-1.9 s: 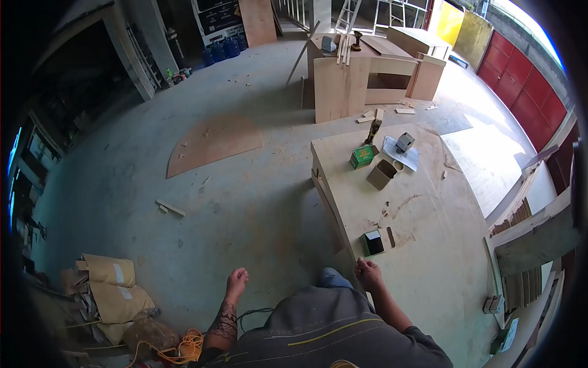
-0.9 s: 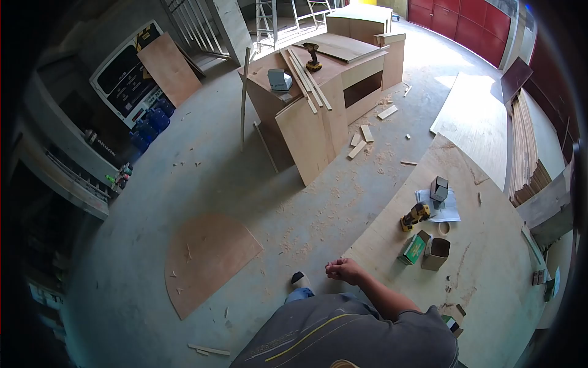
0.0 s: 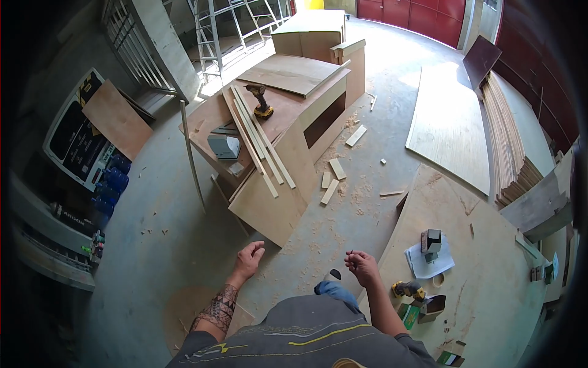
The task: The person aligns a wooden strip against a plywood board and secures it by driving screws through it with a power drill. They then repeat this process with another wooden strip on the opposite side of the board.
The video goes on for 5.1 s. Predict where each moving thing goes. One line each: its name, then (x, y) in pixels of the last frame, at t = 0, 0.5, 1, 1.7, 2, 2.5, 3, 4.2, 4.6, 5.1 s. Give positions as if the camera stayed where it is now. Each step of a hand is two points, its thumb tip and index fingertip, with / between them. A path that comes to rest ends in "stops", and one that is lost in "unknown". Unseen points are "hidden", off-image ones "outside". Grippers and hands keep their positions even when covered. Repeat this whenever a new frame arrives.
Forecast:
red and yellow cordless drill: (260, 101) (260, 101) (260, 101) (260, 101) (260, 101) (260, 101) (256, 100) (296, 85) stops
pale plywood board: (289, 74) (289, 74) (289, 74) (296, 65) (291, 60) (289, 65) (290, 64) (295, 67) stops
thin wooden strip: (328, 80) (328, 80) (328, 80) (327, 71) (324, 67) (327, 78) (327, 78) (332, 85) (333, 88) (333, 93)
small dark screws: (349, 255) (389, 176) (392, 116) (341, 67) (315, 80) (304, 89) hidden hidden hidden hidden
left hand: (262, 251)/(262, 245) (306, 143)/(306, 142) (308, 101)/(301, 97) (306, 95)/(303, 92) (305, 92)/(298, 90) (306, 98)/(305, 102) (262, 97)/(253, 103) (303, 86)/(301, 90) stops
right hand: (350, 255)/(348, 254) (387, 174)/(388, 171) (394, 114)/(391, 114) (341, 66)/(340, 67) (314, 79)/(313, 82) (305, 89)/(304, 91) stops

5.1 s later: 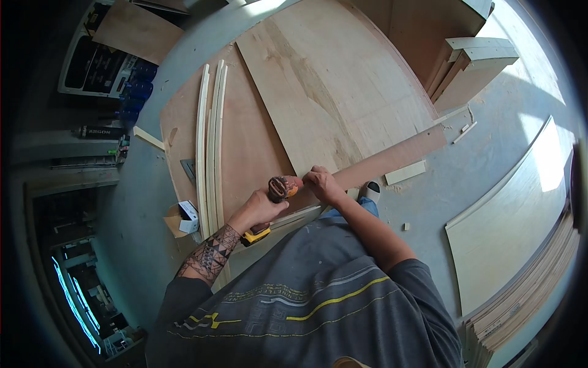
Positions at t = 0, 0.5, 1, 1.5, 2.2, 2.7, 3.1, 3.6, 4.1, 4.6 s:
red and yellow cordless drill: (277, 195) (278, 195) (281, 194) (283, 195) (311, 179) (401, 155) (406, 148) (414, 135) (419, 131) (424, 127)
thin wooden strip: (390, 148) (390, 149) (390, 151) (389, 151) (399, 140) stops
small dark screws: hidden hidden hidden hidden (385, 168) (427, 140) (428, 134) (425, 134) (428, 133) hidden
left hand: (286, 206)/(280, 196) (286, 205)/(280, 200) (290, 202)/(284, 197) (292, 204)/(285, 204) (323, 191)/(313, 188) (411, 168)/(402, 155) (418, 161)/(407, 151) (426, 146)/(414, 141) unknown
right hand: (308, 182)/(304, 182) (313, 175)/(305, 171) (312, 175)/(305, 171) (311, 174)/(304, 173) (378, 166)/(382, 169) (430, 132)/(426, 135) (432, 130)/(427, 131) (427, 128)/(421, 126) (429, 127)/(423, 124) (427, 135)/(425, 131)

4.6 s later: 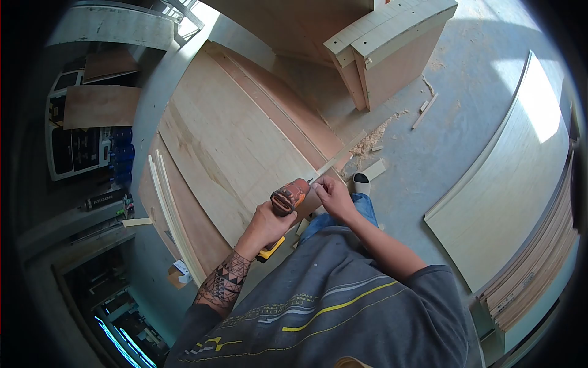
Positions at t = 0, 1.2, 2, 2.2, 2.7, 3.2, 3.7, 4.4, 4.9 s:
red and yellow cordless drill: (286, 202) (284, 198) (286, 196) (285, 196) (266, 245) (254, 261) (257, 254) (252, 257) (255, 251)
thin wooden strip: (324, 167) (329, 163) (332, 162) stops
left hand: (294, 212)/(287, 208) (295, 211)/(287, 201) (299, 206)/(291, 202) (297, 208)/(291, 206) (271, 256)/(265, 242) (257, 269)/(256, 262) (258, 266)/(255, 256) (254, 267)/(250, 255) (256, 264)/(252, 251)
right hand: (314, 189)/(315, 181) (323, 182)/(318, 165) (326, 178)/(321, 167) (329, 180)/(327, 167) (295, 210)/(295, 209) (282, 193)/(280, 186) (294, 190)/(292, 184) (265, 222)/(265, 224) (266, 223)/(264, 226)

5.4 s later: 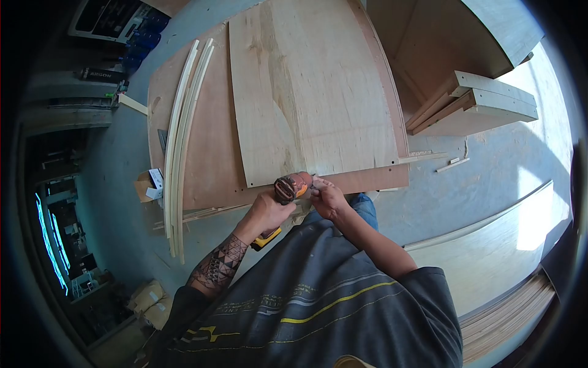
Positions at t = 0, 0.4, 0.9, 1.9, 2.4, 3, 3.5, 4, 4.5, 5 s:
red and yellow cordless drill: (288, 191) (290, 185) (292, 185) (209, 190) (177, 184) stops
pale plywood board: (311, 91) (311, 91) (310, 88) (322, 92) (327, 84) (325, 81) (314, 79) (303, 78) (306, 74) (302, 78)
thin wooden strip: (406, 160) (406, 160) (425, 157) (430, 194) (436, 192) (450, 161) (416, 178) (394, 181) stops
long pale wooden strip: (182, 140) (182, 140) (182, 140) (182, 140) (182, 140) (182, 140) (182, 140) (183, 161) (189, 162) (189, 162)
long pale wooden strip: (186, 143) (186, 143) (186, 143) (186, 143) (186, 143) (186, 143) (186, 143) (183, 163) (189, 166) (189, 166)
long whitish wooden strip: (172, 132) (172, 132) (172, 132) (172, 132) (172, 132) (172, 132) (172, 132) (172, 132) (167, 160) (177, 142)
long yellowish wooden strip: (174, 164) (174, 164) (174, 164) (174, 164) (174, 164) (174, 164) (174, 164) (182, 171) (177, 184) (186, 177)
left hand: (292, 203)/(289, 198) (292, 198)/(287, 192) (295, 196)/(290, 191) (221, 188)/(220, 183) (184, 178)/(182, 178) (282, 181)/(269, 170) (191, 243)/(180, 247) (182, 245)/(172, 245) (177, 230)/(167, 228) (177, 222)/(174, 220)
right hand: (314, 176)/(312, 179) (347, 178)/(360, 160) (389, 173)/(400, 153) (391, 197)/(402, 185) (394, 157)/(406, 173) (411, 131)/(423, 142) (329, 186)/(330, 176) (277, 191)/(270, 186) (278, 191)/(269, 179) (278, 195)/(274, 180)

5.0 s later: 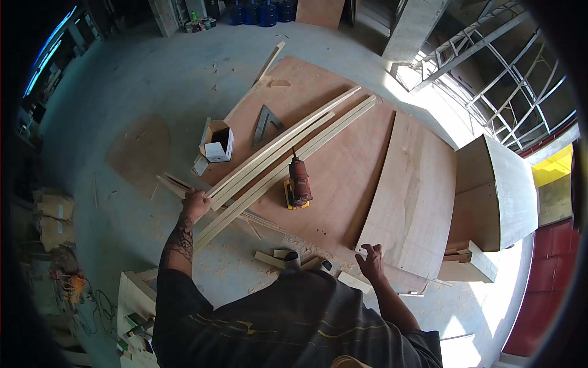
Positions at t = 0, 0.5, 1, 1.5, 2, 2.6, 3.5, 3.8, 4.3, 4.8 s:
pale plywood board: (413, 195) (418, 196) (422, 195) (425, 193) (426, 199) (420, 202) (422, 196) (421, 196) (421, 198) (413, 203)
thin wooden strip: (441, 282) (444, 282) (445, 281) (448, 282) (453, 277) (447, 275) (448, 273) (449, 273) (447, 274) (444, 273)
long pale wooden strip: (283, 165) (295, 156) (290, 149) (345, 111) (379, 144) (380, 158) (387, 153) (389, 151) (387, 158) (385, 174)
long pale wooden strip: (284, 170) (292, 167) (306, 167) stops
left hand: (207, 200)/(202, 194) (241, 214)/(234, 198) (208, 217)/(203, 215) (300, 210)/(297, 189) (368, 203)/(365, 204) (368, 221)/(364, 219) (373, 227)/(372, 222) (373, 229)/(373, 222) (372, 229)/(370, 225) (358, 241)/(357, 238)
right hand: (356, 257)/(363, 245) (359, 253)/(356, 244) (359, 253)/(358, 246) (363, 251)/(363, 237) (369, 258)/(377, 237) (360, 255)/(370, 233) (363, 262)/(368, 242) (364, 263)/(368, 242) stops

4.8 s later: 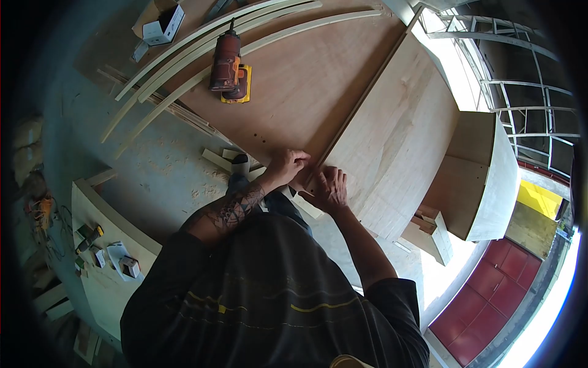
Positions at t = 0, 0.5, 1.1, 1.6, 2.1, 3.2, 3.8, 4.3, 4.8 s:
pale plywood board: (393, 140) (392, 138) (391, 137) (393, 135) (402, 132) (404, 112) (396, 112) stops
long pale wooden strip: (367, 92) (364, 97) (361, 98) (363, 96) (376, 84) (389, 59) stops
left hand: (306, 163)/(307, 158) (303, 190)/(304, 182) (302, 191)/(306, 184) (310, 193)/(308, 182) (356, 118)/(346, 102) (395, 65)/(391, 57) stops
right hand: (304, 192)/(313, 167) (322, 167)/(320, 155) (322, 167)/(320, 157) (320, 165)/(320, 158) (325, 159)/(325, 153) (405, 39)/(424, 41) (401, 36)/(408, 38) stops

